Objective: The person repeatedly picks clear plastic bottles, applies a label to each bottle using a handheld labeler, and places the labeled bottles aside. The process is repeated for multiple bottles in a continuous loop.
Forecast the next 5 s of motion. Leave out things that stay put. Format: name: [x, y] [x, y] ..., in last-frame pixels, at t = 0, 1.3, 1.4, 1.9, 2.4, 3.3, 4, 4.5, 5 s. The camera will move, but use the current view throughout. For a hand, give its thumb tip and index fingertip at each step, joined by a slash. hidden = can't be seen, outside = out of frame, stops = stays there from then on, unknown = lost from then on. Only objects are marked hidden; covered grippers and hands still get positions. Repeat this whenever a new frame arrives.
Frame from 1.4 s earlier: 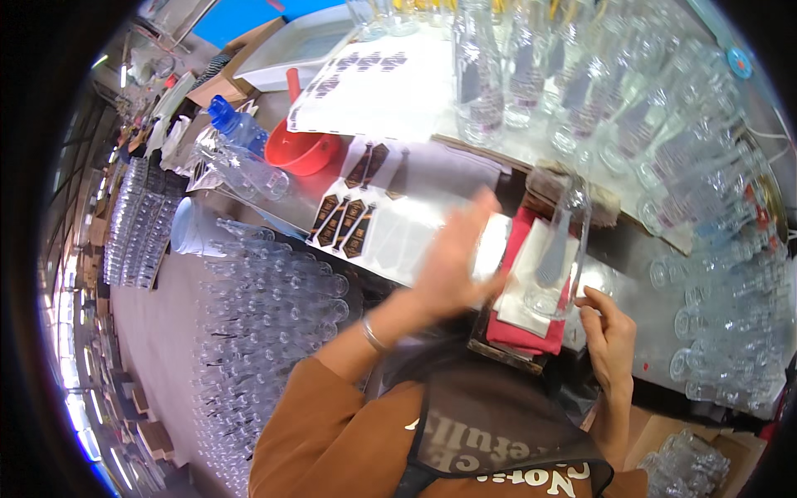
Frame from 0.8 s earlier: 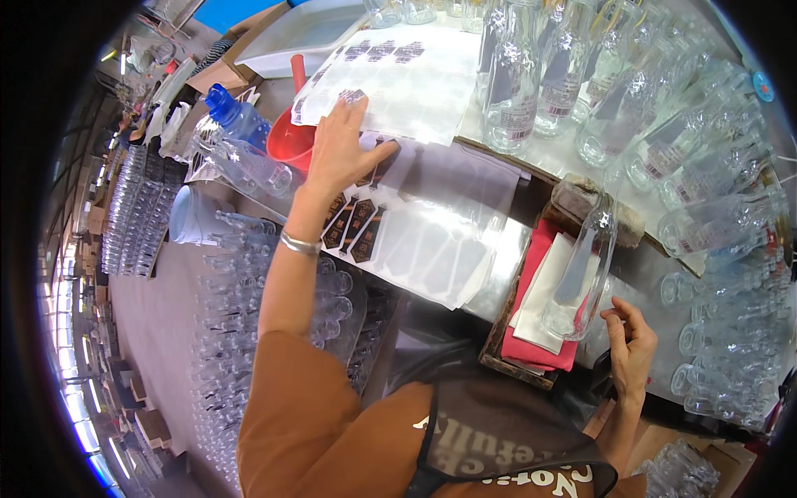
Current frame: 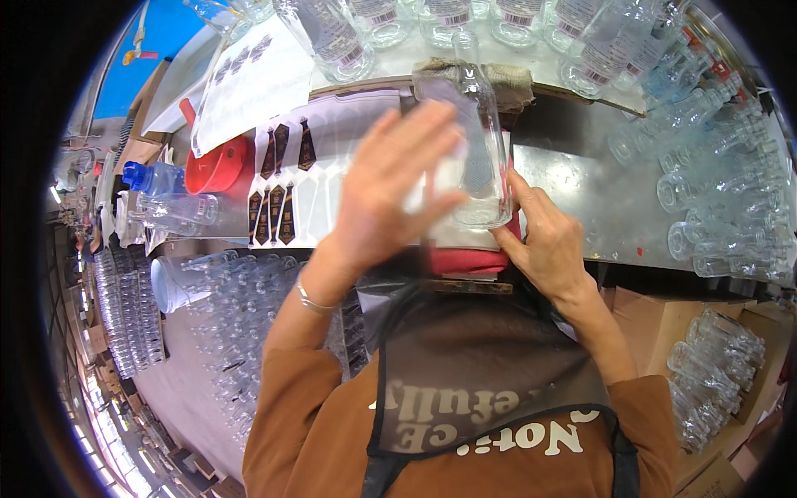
clear bottle: [479, 143] [477, 152] [477, 152] [478, 150] [487, 146] [474, 142] [480, 147] [469, 132] [464, 153]
black scraper card: hidden [536, 233] [538, 233] [539, 116] [515, 137] [464, 186] [501, 73] [459, 192] [531, 210]
clear barcode label: [446, 131] [475, 156] [476, 156] [480, 158] [497, 155] [474, 148] [481, 160] [469, 136] [464, 166]
left hand: [456, 193]/[462, 130] [476, 180]/[473, 130] [478, 181]/[474, 130] [482, 181]/[475, 129] [494, 225]/[418, 138] [461, 225]/[441, 153] [473, 226]/[434, 150] [475, 229]/[418, 149] [457, 116]/[451, 110]
right hand: [503, 229]/[511, 170] [494, 172]/[496, 143] [501, 163]/[496, 142] [542, 112]/[542, 93] [503, 107]/[485, 90] [498, 203]/[491, 187] [496, 98]/[495, 77] [490, 196]/[483, 182] [552, 210]/[529, 178]

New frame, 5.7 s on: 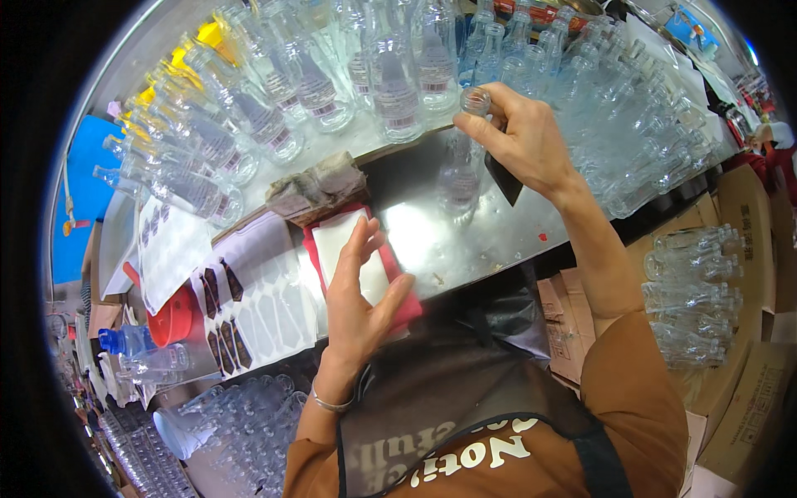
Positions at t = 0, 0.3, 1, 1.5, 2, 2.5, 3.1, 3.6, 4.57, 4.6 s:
clear bottle: hidden hidden [374, 220] [331, 236] [337, 231] [347, 235] stops
black scraper card: [503, 178] [538, 163] [441, 177] [442, 231] [443, 269] [443, 296] [468, 285] [455, 289] [417, 288] [418, 291]
clear barcode label: [461, 184] [457, 182] [447, 177] [440, 174] stops
black tie-shaped label: [233, 283] [233, 283] [233, 283] [233, 283] [233, 283] [233, 283] [287, 334] [330, 247] [338, 247] [337, 246]
left hand: [406, 278]/[362, 216] [398, 276]/[363, 217] [395, 285]/[348, 203] [319, 267]/[300, 234] [341, 271]/[322, 242] [272, 299]/[242, 292] [294, 351]/[295, 347] [345, 278]/[338, 265] [345, 258]/[305, 211] [346, 264]/[301, 217]
right hand: [455, 120]/[474, 110] [495, 91]/[519, 51] [375, 101]/[355, 84] [364, 275]/[359, 243] [369, 274]/[363, 234] [407, 257]/[398, 228] [430, 245]/[426, 227] [416, 249]/[411, 231] [364, 260]/[357, 211] [365, 263]/[358, 211]

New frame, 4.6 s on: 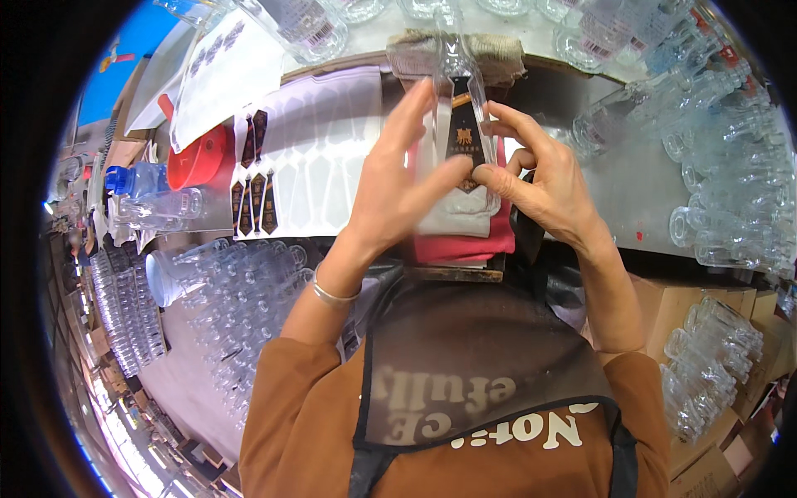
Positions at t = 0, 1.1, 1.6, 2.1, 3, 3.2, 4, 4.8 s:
black scraper card: [526, 230] [534, 216] [491, 59] [521, 119] [507, 137] [516, 136] [491, 29] [456, 172]
black tie-shaped label: [464, 137] [468, 141] [473, 148] [470, 148] [472, 149] [471, 145] [471, 141] [462, 119]
left hand: [460, 162]/[425, 84] [458, 168]/[429, 110] [462, 170]/[431, 113] [425, 71]/[450, 92] [441, 73]/[462, 99] [437, 56]/[460, 100] [443, 130]/[411, 92] [462, 219]/[394, 126]
right hand: [483, 171]/[494, 110] [511, 143]/[504, 116] [494, 64]/[481, 38] [529, 86]/[503, 88] [455, 64]/[493, 106] [472, 60]/[491, 108] [497, 28]/[486, 4] [473, 167]/[452, 145]

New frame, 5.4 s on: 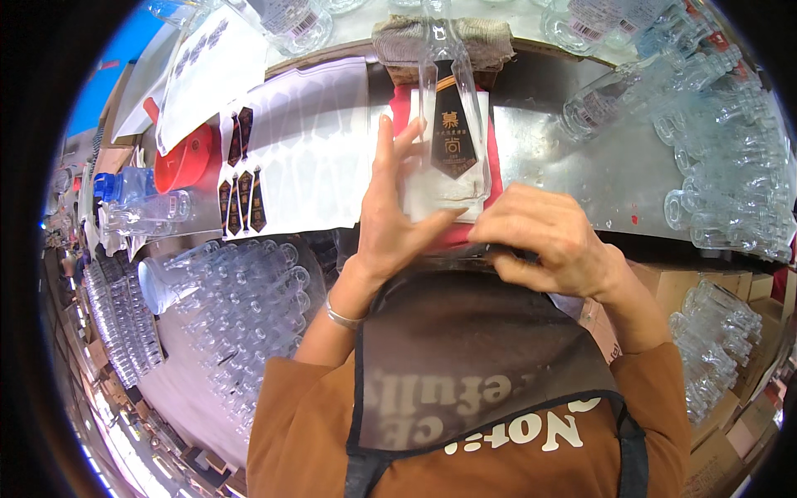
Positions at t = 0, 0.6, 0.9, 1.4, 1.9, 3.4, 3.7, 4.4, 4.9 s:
clear bottle: [451, 118] [456, 117] [450, 114] [447, 99] [471, 119] [448, 109] stops
black scraper card: [488, 253] [508, 40] [488, 39] [534, 216] [566, 228] [508, 197] [531, 196] [522, 196] [516, 131]
clear barcode label: hidden hidden hidden hidden [198, 39] [456, 131] stops
left hand: [454, 203]/[382, 113] [462, 205]/[385, 114] [462, 203]/[396, 111] [478, 185]/[404, 96] [258, 59]/[208, 52] [449, 163]/[459, 107] [437, 143]/[441, 85] [450, 149]/[452, 92] [448, 149]/[452, 94]
right hand: [498, 247]/[476, 234] [494, 69]/[477, 36] [504, 62]/[500, 42] [509, 147]/[478, 162] [549, 161]/[545, 145] [477, 201]/[487, 126] [500, 176]/[499, 118] [484, 132]/[480, 108] [528, 118]/[511, 100]

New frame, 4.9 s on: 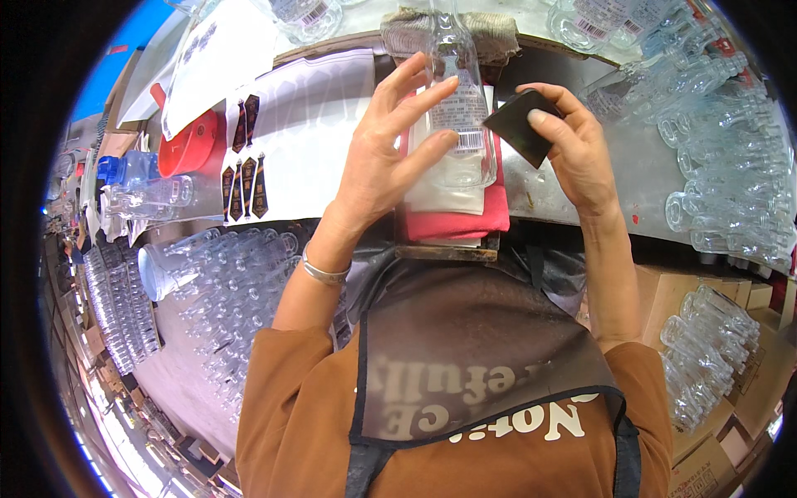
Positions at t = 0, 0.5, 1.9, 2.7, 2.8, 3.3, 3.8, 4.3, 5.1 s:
clear bottle: [458, 103] [458, 101] [457, 103] [449, 105] [453, 105] [618, 159] [669, 121] [671, 161] hidden
clear bottle: hidden hidden hidden hidden hidden hidden hidden [710, 187] [690, 223]
black scraper card: [521, 124] hidden [501, 49] [472, 205] [533, 128] [660, 220] [705, 135] [701, 185] [709, 281]
left hand: [453, 138]/[459, 84] [456, 194]/[399, 90] [451, 193]/[388, 105] [417, 106]/[390, 70] [451, 86]/[414, 58] [544, 203]/[535, 86] [656, 143]/[672, 67] [690, 164]/[675, 130] [703, 105]/[700, 46]
right hand: [533, 112]/[517, 94] [499, 109]/[475, 96] [511, 53]/[508, 27] [492, 209]/[472, 176] [544, 101]/[521, 88] [663, 134]/[655, 115] [716, 71]/[727, 59] [719, 127]/[732, 119] [724, 216]/[736, 195]

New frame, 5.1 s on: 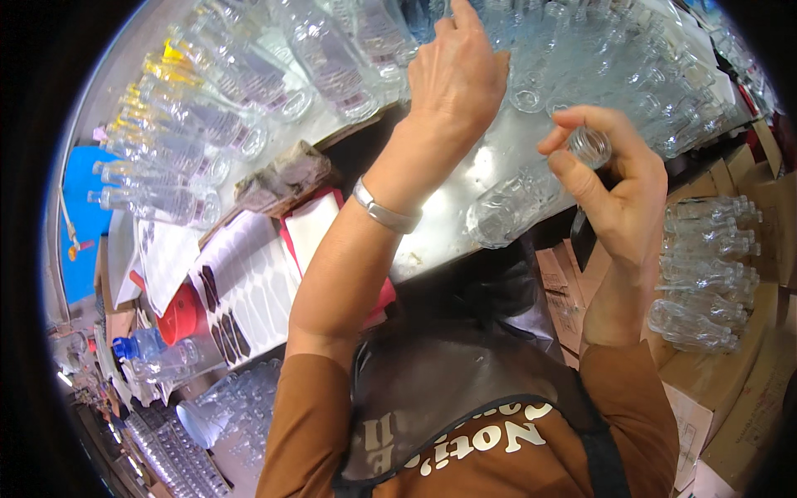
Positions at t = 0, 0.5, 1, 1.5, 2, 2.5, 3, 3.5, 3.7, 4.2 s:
clear bottle: [529, 193] [326, 225] [316, 226] [323, 222] [331, 221] [331, 221] [322, 221] stops
black scraper card: [582, 237] [348, 168] [382, 240] [408, 293] [419, 274] [430, 257] [388, 272] [391, 258] [393, 266] [390, 276]
black tie-shaped label: [210, 285] [210, 285] [210, 285] [210, 285] [210, 285] [263, 299] [238, 282] [295, 248] stops
left hand: [500, 57]/[455, 6] [333, 263]/[314, 208] [323, 265]/[290, 231] [334, 268]/[292, 233] [233, 250]/[208, 260] [315, 320]/[274, 295] [248, 288]/[252, 279] [336, 291]/[320, 279] [308, 243]/[280, 206] [311, 233]/[280, 196]
right hand: [553, 157]/[557, 121] [270, 135]/[275, 121] [348, 267]/[344, 231] [353, 245]/[351, 227] [376, 223]/[370, 203] [393, 209]/[388, 193] [372, 278]/[351, 225] [369, 271]/[349, 222] [336, 229]/[344, 211] [327, 240]/[335, 211]

